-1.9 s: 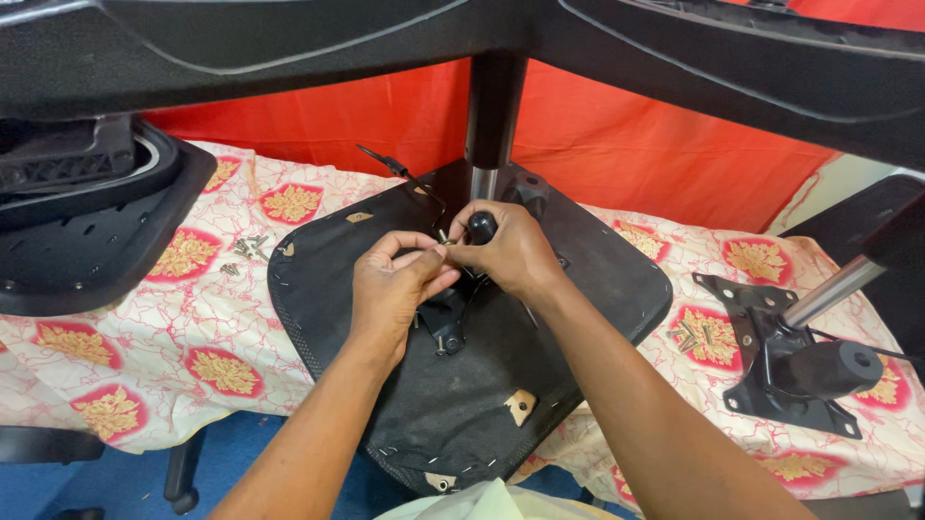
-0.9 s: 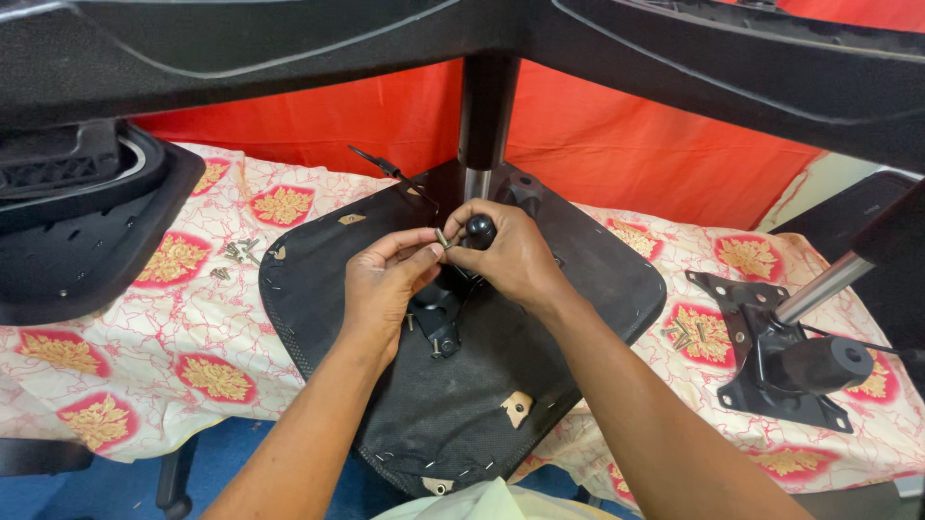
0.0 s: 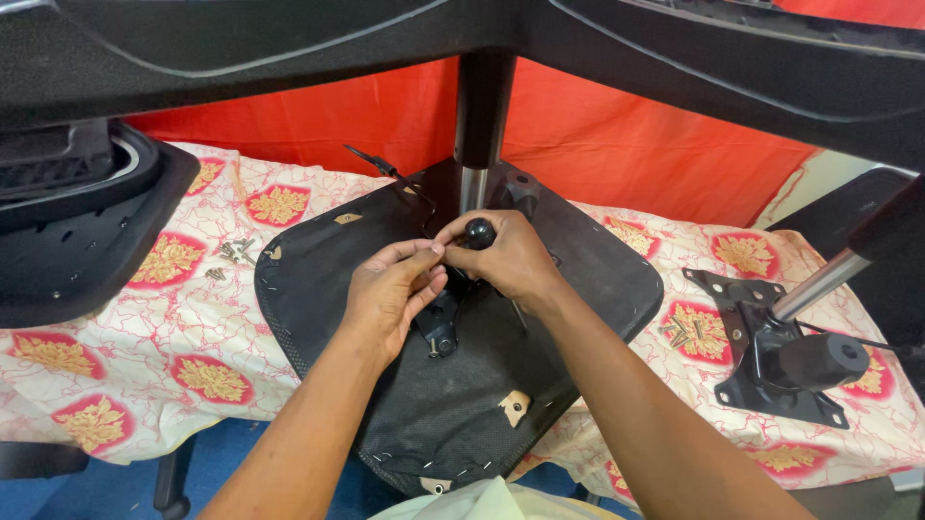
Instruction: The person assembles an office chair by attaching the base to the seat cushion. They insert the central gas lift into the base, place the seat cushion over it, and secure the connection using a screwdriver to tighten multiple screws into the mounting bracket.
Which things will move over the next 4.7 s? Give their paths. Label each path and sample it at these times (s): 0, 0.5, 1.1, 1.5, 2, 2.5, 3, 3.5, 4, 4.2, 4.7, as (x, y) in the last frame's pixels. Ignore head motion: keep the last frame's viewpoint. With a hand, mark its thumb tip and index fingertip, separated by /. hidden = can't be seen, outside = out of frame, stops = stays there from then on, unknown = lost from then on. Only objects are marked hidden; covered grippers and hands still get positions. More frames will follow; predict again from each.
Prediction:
black-handled screwdriver: (488, 257) (467, 258) (465, 260) (506, 279) (516, 292) (516, 293) (516, 297) (514, 299) (515, 318) (491, 316) (478, 311)
metal screw: (438, 251) (414, 292) (422, 284) (418, 278) (444, 248) (450, 250) (452, 249) (447, 256) (447, 306) (448, 333) (447, 341)
silver washer: hidden (412, 292) (425, 283) (441, 259) (455, 244) (455, 247) (453, 248) (447, 254) (447, 307) (448, 335) (447, 343)
left hand: (434, 248)/(432, 248) (401, 271)/(422, 258) (416, 269)/(437, 244) (410, 260)/(418, 265) (438, 248)/(439, 239) (448, 251)/(445, 242) (448, 249)/(448, 243) (440, 257)/(442, 248) (437, 303)/(442, 297) (440, 330)/(442, 322) (441, 340)/(443, 336)
right hand: (438, 252)/(437, 243) (435, 283)/(435, 275) (434, 281)/(437, 283) (452, 258)/(452, 258) (465, 244)/(466, 250) (464, 245)/(463, 250) (462, 249)/(462, 255) (457, 255)/(458, 262) (456, 305)/(455, 302) (455, 333)/(458, 327) (456, 342)/(460, 334)

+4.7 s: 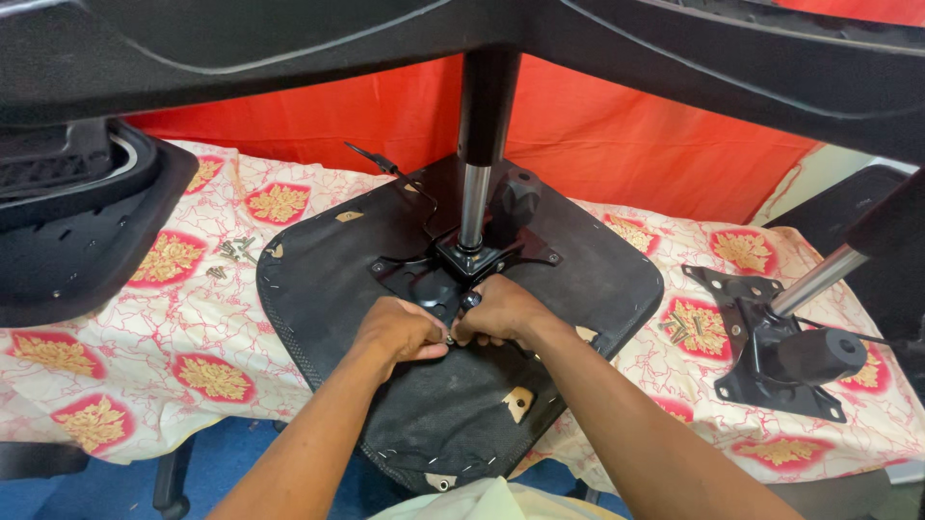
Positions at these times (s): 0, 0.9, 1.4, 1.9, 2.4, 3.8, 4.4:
metal screw: (449, 338) (450, 337) (443, 338) (443, 337) (432, 338) stops
silver washer: (449, 339) (450, 339) (443, 339) (443, 339) hidden (434, 338) (430, 337)
left hand: (443, 337)/(445, 333) (428, 343)/(433, 334) stops

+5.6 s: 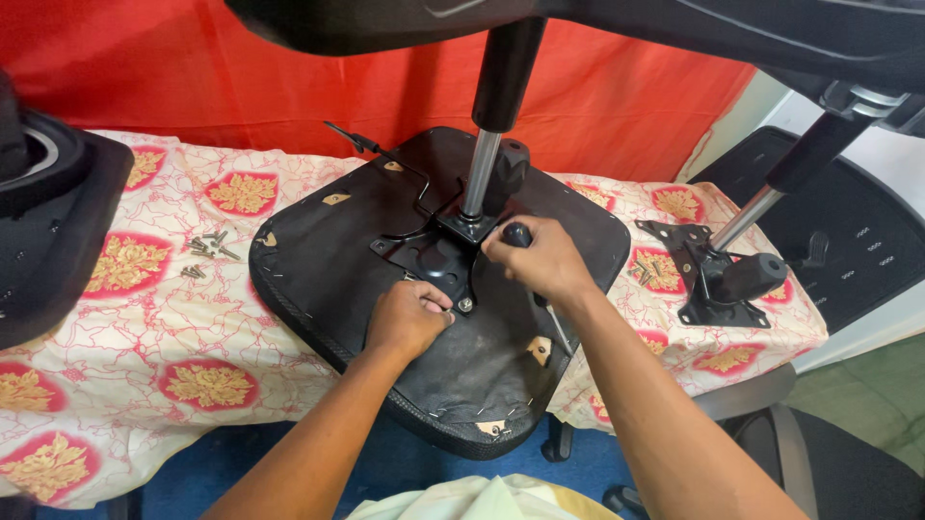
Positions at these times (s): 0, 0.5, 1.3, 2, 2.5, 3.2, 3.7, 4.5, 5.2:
black-handled screwdriver: (536, 286) (494, 228) (490, 229) (468, 238) (466, 239) (468, 234) (468, 233) (474, 230) (481, 238)
left hand: (450, 319)/(445, 307) (474, 308)/(472, 293) (466, 291)/(465, 280) (470, 283)/(468, 271) (471, 278)/(469, 254) (474, 255)/(463, 242) (479, 243)/(468, 232) (485, 240)/(459, 219) (479, 246)/(465, 210)
right hand: (485, 246)/(490, 251) (483, 201)/(483, 185) (475, 204)/(473, 191) (467, 220)/(459, 185) (466, 220)/(464, 189) (465, 207)/(471, 183) (473, 204)/(477, 177) (481, 198)/(483, 175) (479, 203)/(476, 192)

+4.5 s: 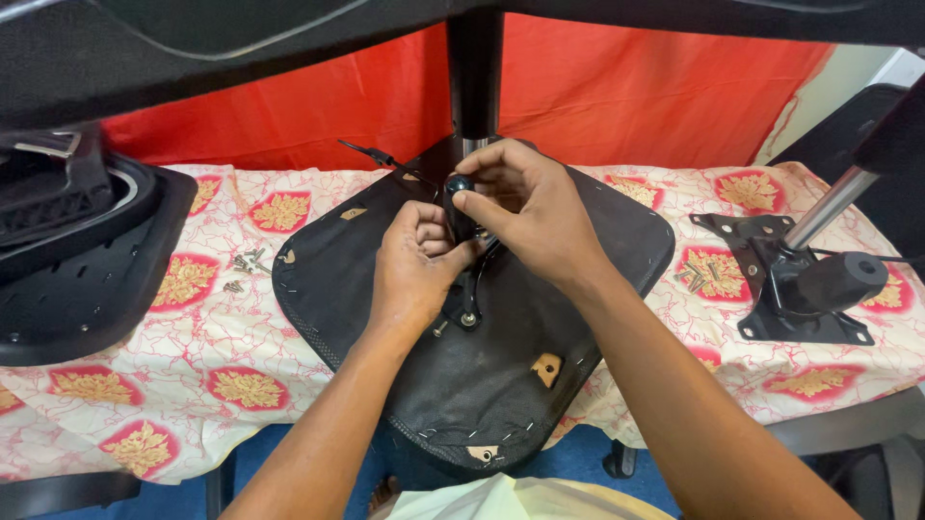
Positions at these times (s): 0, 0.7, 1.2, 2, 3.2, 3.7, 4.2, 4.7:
left hand: (483, 244)/(455, 223) (478, 250)/(462, 212) (490, 260)/(472, 232) (473, 215)/(453, 195) (459, 212)/(456, 177) (466, 222)/(449, 193) (473, 236)/(466, 202) (459, 236)/(450, 204)
right hand: (461, 201)/(463, 176) (459, 207)/(461, 195) (471, 213)/(470, 194) (453, 242)/(458, 209) (459, 266)/(451, 237) (459, 256)/(455, 232) (451, 266)/(449, 244) (455, 272)/(453, 227)

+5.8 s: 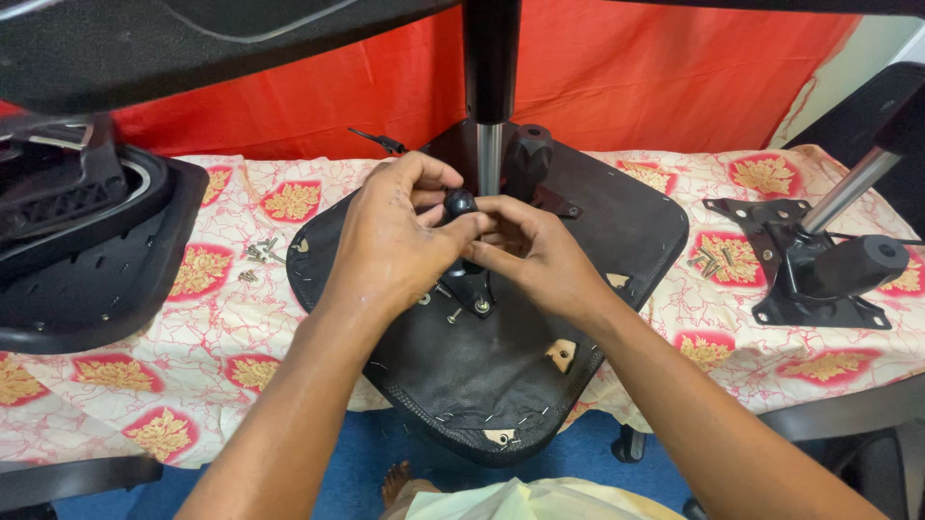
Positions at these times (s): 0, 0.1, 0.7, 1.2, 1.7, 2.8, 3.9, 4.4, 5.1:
black-handled screwdriver: (467, 241) (465, 241) (480, 243) (484, 243) (479, 248) (481, 243) (488, 247) (486, 241) (495, 237)
left hand: (476, 215)/(462, 180) (472, 226)/(451, 202) (484, 223)/(484, 196) (502, 218)/(500, 186) (477, 212)/(489, 184) (480, 218)/(482, 189) (502, 261)/(489, 240) (498, 254)/(471, 230) (490, 253)/(481, 217)
right hand: (465, 249)/(456, 217) (461, 253)/(458, 223) (463, 263)/(460, 233) (474, 257)/(462, 223) (473, 250)/(463, 215) (475, 254)/(472, 219) (475, 228)/(485, 203) (474, 219)/(471, 193) (476, 215)/(475, 189)

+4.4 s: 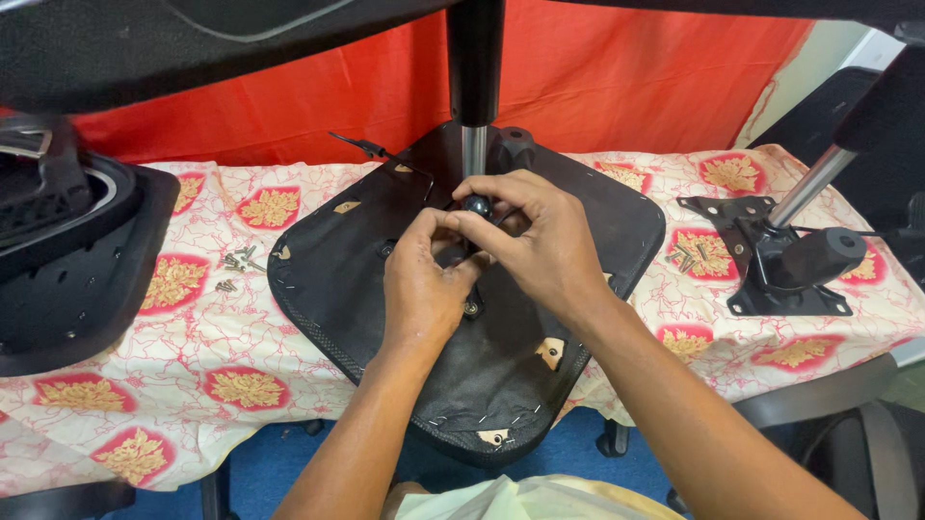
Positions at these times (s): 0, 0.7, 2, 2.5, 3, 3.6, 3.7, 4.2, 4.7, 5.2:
black-handled screwdriver: (476, 243) (484, 238) (478, 237) (471, 227) (468, 224) (468, 222) (464, 220) (490, 221) (551, 220) (543, 210)
left hand: (487, 255)/(460, 232) (479, 254)/(470, 219) (489, 252)/(473, 211) (477, 241)/(464, 220) (481, 236)/(471, 211) (482, 232)/(469, 233) (480, 232)/(471, 226) (448, 319)/(430, 297) (392, 288)/(386, 286) (351, 302)/(354, 299)
right hand: (465, 221)/(462, 195) (467, 216)/(466, 191) (477, 201)/(458, 191) (469, 195)/(460, 171) (462, 191)/(460, 162) (459, 193)/(455, 163) (461, 196)/(452, 167) (487, 186)/(488, 175) (534, 142)/(539, 152) (508, 153)/(521, 134)

